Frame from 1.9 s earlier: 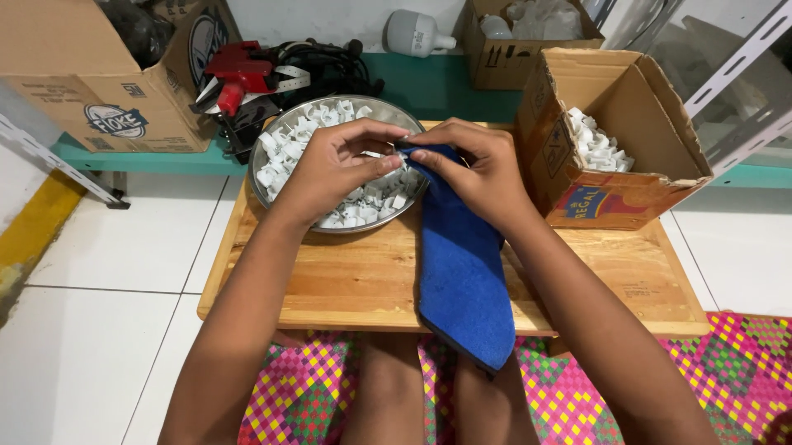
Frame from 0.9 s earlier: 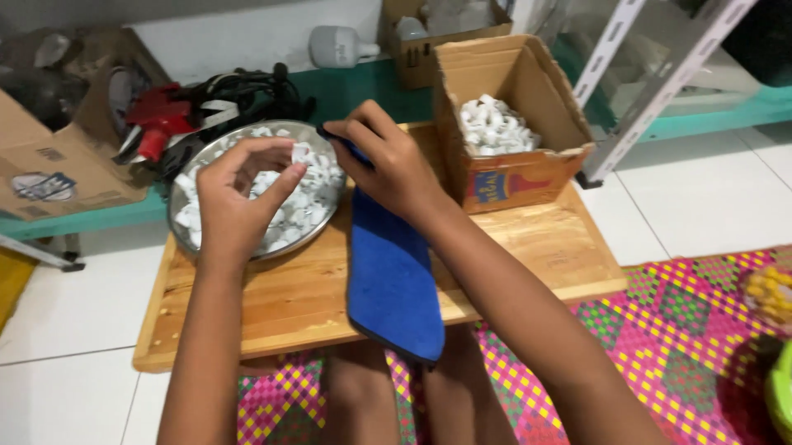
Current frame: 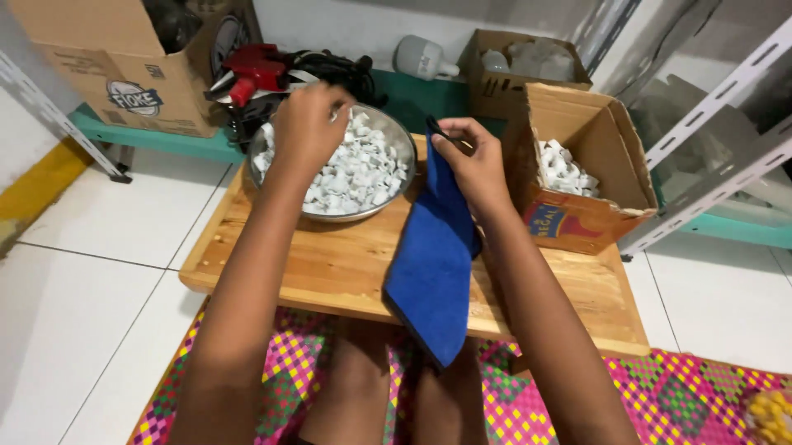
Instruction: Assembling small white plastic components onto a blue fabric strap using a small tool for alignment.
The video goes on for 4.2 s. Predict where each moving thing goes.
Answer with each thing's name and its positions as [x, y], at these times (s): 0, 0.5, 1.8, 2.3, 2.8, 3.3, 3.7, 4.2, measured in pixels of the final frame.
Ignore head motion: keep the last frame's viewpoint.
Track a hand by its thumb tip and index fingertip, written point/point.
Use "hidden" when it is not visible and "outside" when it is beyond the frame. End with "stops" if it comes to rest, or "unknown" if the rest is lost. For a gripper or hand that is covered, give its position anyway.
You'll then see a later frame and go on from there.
left hand: [344, 110]/[346, 106] [325, 160]/[320, 160] [378, 163]/[376, 152] [384, 157]/[391, 130] [384, 158]/[387, 134] [384, 157]/[388, 141] [387, 158]/[390, 145] [387, 165]/[393, 148]
right hand: [437, 143]/[437, 130] [437, 150]/[442, 139] [419, 156]/[417, 142] [413, 157]/[417, 143] [401, 161]/[403, 147] [399, 167]/[404, 158] [406, 160]/[412, 154] [409, 156]/[412, 147]

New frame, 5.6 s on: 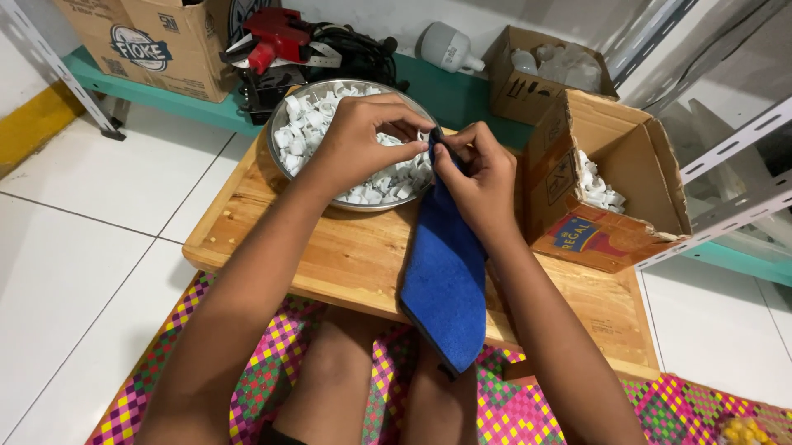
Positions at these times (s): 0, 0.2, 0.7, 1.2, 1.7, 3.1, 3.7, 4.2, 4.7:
small white plastic clip: [426, 137] [430, 138] [428, 126] [426, 129] [431, 140] [432, 132] [433, 124] stops
left hand: [426, 147]/[433, 127] [423, 145]/[432, 133] [419, 136]/[426, 127] [423, 142]/[426, 132] [430, 153]/[429, 138] [430, 152]/[431, 112] [426, 134]/[429, 107] [427, 127]/[431, 109] [427, 135]/[433, 122]
right hand: [434, 149]/[445, 145] [448, 139]/[455, 137] [436, 145]/[446, 137] [443, 144]/[452, 136] [442, 143]/[446, 137] [442, 153]/[439, 138] [462, 128]/[461, 122] [444, 141]/[454, 136] [440, 147]/[436, 142]

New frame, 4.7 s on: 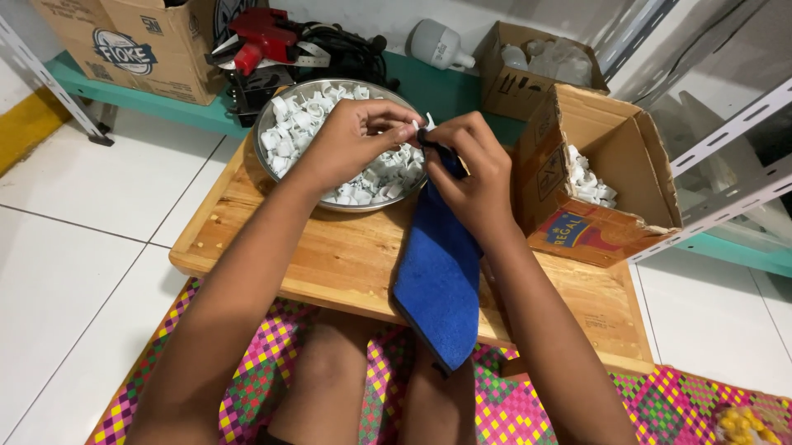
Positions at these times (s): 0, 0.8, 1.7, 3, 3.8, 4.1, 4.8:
small white plastic clip: [423, 124] [489, 139] hidden hidden hidden hidden hidden
small white plastic clip: hidden hidden hidden [383, 119] [407, 141] [411, 138] [410, 147]
left hand: [414, 133]/[421, 119] [475, 151]/[481, 137] [480, 104]/[485, 102] [372, 130]/[378, 107] [401, 141]/[412, 125] [405, 159]/[413, 123] [404, 164]/[417, 126]
right hand: [428, 145]/[424, 140] [441, 148]/[454, 131] [463, 130]/[454, 123] [456, 136]/[436, 132] [416, 151]/[420, 139] [414, 150]/[416, 143] [419, 153]/[414, 148]

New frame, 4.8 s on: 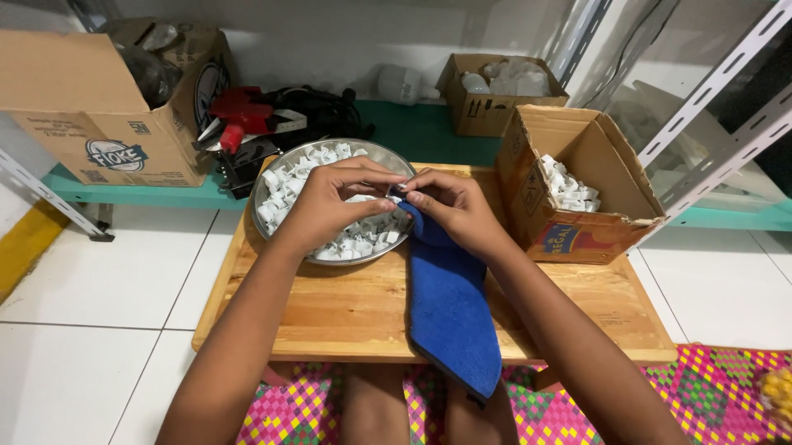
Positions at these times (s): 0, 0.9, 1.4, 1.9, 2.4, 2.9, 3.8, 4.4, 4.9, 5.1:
small white plastic clip: [397, 194] [394, 186] [395, 193] [398, 195] [395, 189] [394, 184] [392, 186] [388, 183] [380, 162] [394, 171]
left hand: [395, 210]/[400, 174] [396, 203]/[395, 164] [397, 207]/[400, 178] [397, 208]/[398, 176] [396, 204]/[393, 172] [394, 201]/[384, 176] [396, 205]/[386, 182] [396, 199]/[384, 172] [384, 172]/[379, 155] [398, 182]/[390, 171]

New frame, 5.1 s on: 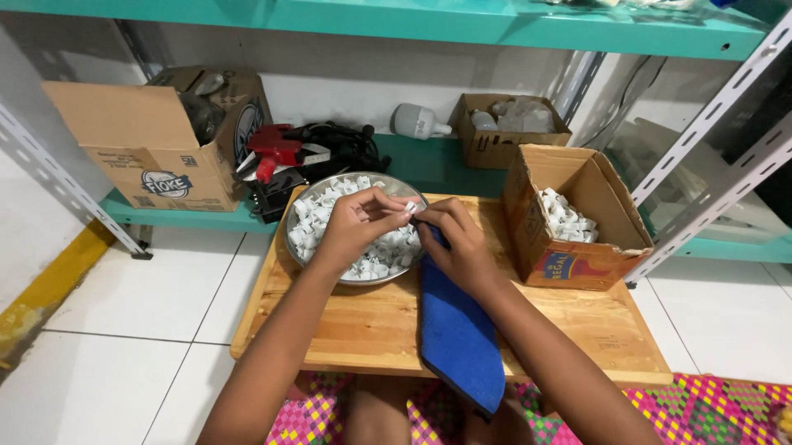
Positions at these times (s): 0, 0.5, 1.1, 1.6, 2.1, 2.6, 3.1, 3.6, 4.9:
blue cloth with black trim: [458, 314] [463, 311] [470, 315] [466, 311] [468, 310] [474, 315] [471, 321] [460, 311] [455, 312]
small white plastic clip: [411, 208] [416, 210] [420, 210] [426, 217] [421, 215] [439, 212] hidden hidden hidden
left hand: [413, 217]/[407, 207] [416, 223]/[410, 217] [418, 219]/[417, 212] [421, 225]/[425, 221] [418, 217]/[419, 216] [434, 222]/[436, 216] [601, 208]/[595, 208] [352, 217]/[347, 216] [367, 276]/[359, 248]
right hand: [421, 223]/[416, 217] [426, 217]/[432, 215] [426, 223]/[435, 223] [436, 215]/[433, 209] [435, 217]/[430, 210] [430, 225]/[433, 225] [445, 215]/[441, 199] [443, 216]/[442, 207] [440, 224]/[437, 213]

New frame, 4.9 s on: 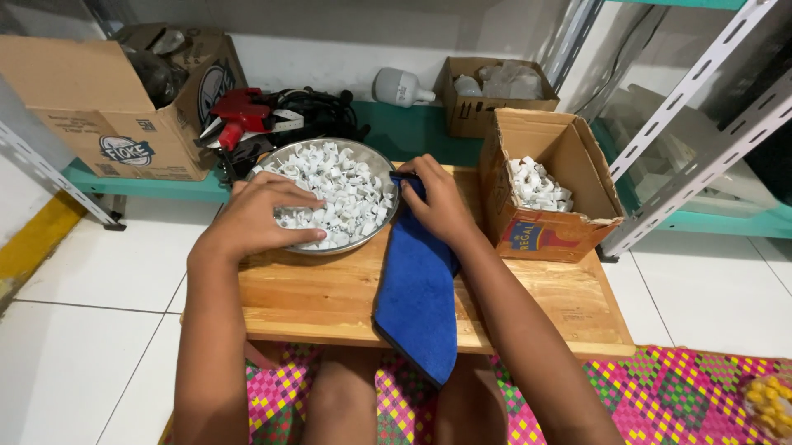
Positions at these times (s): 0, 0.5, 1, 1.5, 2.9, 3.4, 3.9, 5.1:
left hand: [322, 240]/[317, 211] [335, 215]/[334, 202] [330, 201]/[336, 166] [341, 193]/[339, 167] [354, 209]/[355, 181] [352, 202]/[349, 177] [350, 206]/[350, 179] [351, 209]/[340, 183]
right hand: [404, 187]/[400, 175] [402, 188]/[397, 177] [390, 187]/[382, 175] [368, 194]/[360, 185] [364, 196]/[358, 193] [363, 193]/[351, 190] [367, 203]/[358, 196] [373, 203]/[369, 192]

